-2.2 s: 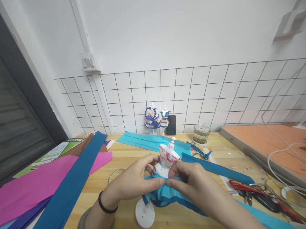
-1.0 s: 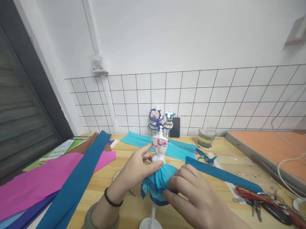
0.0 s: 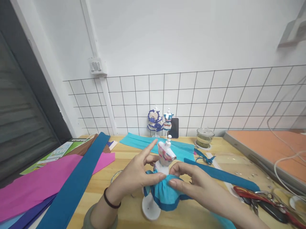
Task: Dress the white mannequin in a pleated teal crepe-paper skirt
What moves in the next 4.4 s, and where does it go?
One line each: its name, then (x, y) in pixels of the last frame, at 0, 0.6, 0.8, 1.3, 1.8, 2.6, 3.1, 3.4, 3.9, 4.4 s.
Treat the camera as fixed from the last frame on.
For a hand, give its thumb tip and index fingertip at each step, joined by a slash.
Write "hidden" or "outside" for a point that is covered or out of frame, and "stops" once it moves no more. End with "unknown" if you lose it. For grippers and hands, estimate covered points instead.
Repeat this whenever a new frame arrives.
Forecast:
small white mannequin on a stand: (161, 173) (166, 178) (165, 177) (163, 176) (164, 175) (165, 172) stops
teal crepe-paper strip with dark border: (168, 192) (175, 200) (176, 201) (176, 203) (175, 200) (176, 195) (177, 196) (176, 197) (174, 192) (174, 189)
left hand: (165, 177)/(154, 139) (167, 185)/(165, 149) (166, 182)/(164, 151) (165, 181)/(167, 156) (164, 177)/(169, 161) (168, 177)/(169, 157) (165, 177)/(169, 159) (165, 178)/(170, 160) (165, 181)/(171, 158) (166, 175)/(172, 157)
right hand: (169, 180)/(172, 182) (172, 190)/(179, 196) (172, 187)/(179, 195) (172, 186)/(183, 198) (167, 181)/(176, 191) (173, 179)/(178, 189) (173, 181)/(173, 191) (173, 182)/(171, 192) (173, 179)/(172, 186) (173, 176)/(178, 185)

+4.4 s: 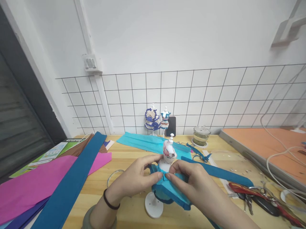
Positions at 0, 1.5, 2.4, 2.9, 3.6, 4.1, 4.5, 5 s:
small white mannequin on a stand: (164, 170) (156, 170) (157, 169) (159, 168) stops
teal crepe-paper strip with dark border: (171, 188) (159, 190) (161, 189) (163, 186) (163, 184) (162, 183) (163, 184) (167, 184)
left hand: (163, 174)/(169, 155) (156, 171)/(160, 161) (156, 170)/(160, 154) (159, 174)/(163, 158) (159, 173)/(164, 157) (160, 174)/(164, 158) (165, 172)/(168, 160) (160, 169)/(163, 156)
right hand: (170, 174)/(175, 184) (166, 185)/(174, 197) (162, 175)/(162, 179) (164, 174)/(165, 181) (165, 176)/(161, 181) (165, 172)/(168, 177) (165, 171)/(172, 177) (166, 173)/(168, 178)

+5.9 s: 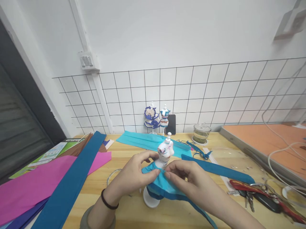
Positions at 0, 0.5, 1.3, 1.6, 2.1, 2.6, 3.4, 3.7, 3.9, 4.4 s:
teal crepe-paper strip with dark border: (166, 183) (164, 183) (163, 179) (163, 178) (165, 176) (163, 174) (161, 178) (162, 177) stops
left hand: (157, 171)/(162, 159) (157, 171)/(163, 159) (161, 171)/(170, 158) (164, 171)/(169, 157) (162, 169)/(166, 157) (160, 167)/(163, 155) (156, 166)/(164, 155) (157, 165)/(165, 153) (158, 166)/(166, 153) (159, 167)/(168, 153)
right hand: (166, 173)/(168, 183) (165, 174)/(166, 181) (164, 167)/(171, 176) (164, 165)/(172, 174) (167, 160)/(170, 174) (168, 166)/(169, 177) (164, 171)/(160, 174) (164, 168)/(165, 172) (164, 166)/(166, 171) (163, 165)/(169, 171)

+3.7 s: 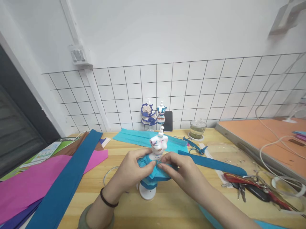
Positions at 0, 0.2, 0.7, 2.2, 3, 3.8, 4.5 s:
small white mannequin on a stand: (155, 160) (156, 160) (157, 160) (167, 159) (171, 153) (167, 157) (161, 166)
teal crepe-paper strip with dark border: (158, 173) (158, 172) (159, 172) (169, 163) (169, 157) (165, 164) (162, 176)
left hand: (153, 162)/(161, 150) (154, 162)/(162, 150) (155, 164)/(164, 150) (153, 159)/(160, 165) (153, 161)/(159, 162) (153, 155)/(153, 146) (160, 165)/(161, 154)
right hand: (160, 164)/(161, 168) (160, 162)/(162, 167) (160, 161)/(165, 167) (167, 151)/(167, 151) (172, 145)/(172, 147) (169, 153)/(164, 145) (161, 165)/(157, 153)

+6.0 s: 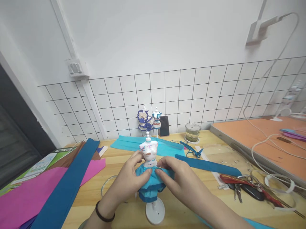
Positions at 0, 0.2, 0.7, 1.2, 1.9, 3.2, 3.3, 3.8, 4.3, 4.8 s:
small white mannequin on a stand: (151, 170) (151, 171) (138, 168) (141, 183) (139, 184) (147, 176) (147, 176) (148, 175) (150, 176) (150, 176)
teal crepe-paper strip with dark border: (154, 179) (154, 179) (145, 174) (147, 193) (149, 197) (152, 188) stops
left hand: (150, 168)/(156, 159) (149, 169)/(155, 158) (138, 166)/(142, 163) (137, 183)/(149, 177) (137, 185)/(147, 184) (147, 178)/(157, 163) (148, 177)/(157, 161) (147, 178)/(158, 162) (149, 180)/(160, 162) (153, 177)/(160, 163)
right hand: (160, 171)/(159, 174) (162, 170)/(159, 174) (171, 172)/(156, 163) (165, 194)/(155, 191) (163, 190)/(156, 199) (154, 186)/(156, 189) (153, 185)/(154, 192) (154, 180)/(152, 187) (154, 179)/(159, 183) (154, 178)/(160, 184)

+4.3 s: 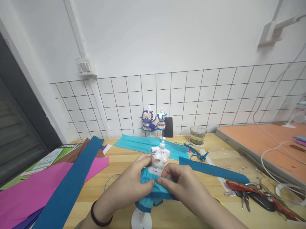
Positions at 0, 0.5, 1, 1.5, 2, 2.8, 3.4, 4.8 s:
small white mannequin on a stand: (154, 176) (155, 176) (150, 171) (150, 172) (151, 172) (156, 174) stops
teal crepe-paper strip with dark border: (158, 190) (158, 190) (155, 179) (154, 178) (156, 178) (159, 184) (160, 180) (160, 184)
left hand: (154, 180)/(165, 163) (158, 177)/(166, 164) (155, 162)/(156, 156) (155, 161)/(154, 157) (155, 164)/(156, 150) (157, 168)/(159, 151) (157, 170)/(157, 148) (156, 171)/(159, 153)
right hand: (159, 179)/(164, 184) (159, 179)/(165, 185) (166, 184)/(157, 178) (166, 193)/(156, 194) (167, 172)/(163, 163) (162, 173)/(169, 178) (164, 173)/(166, 177) (163, 177)/(164, 185)

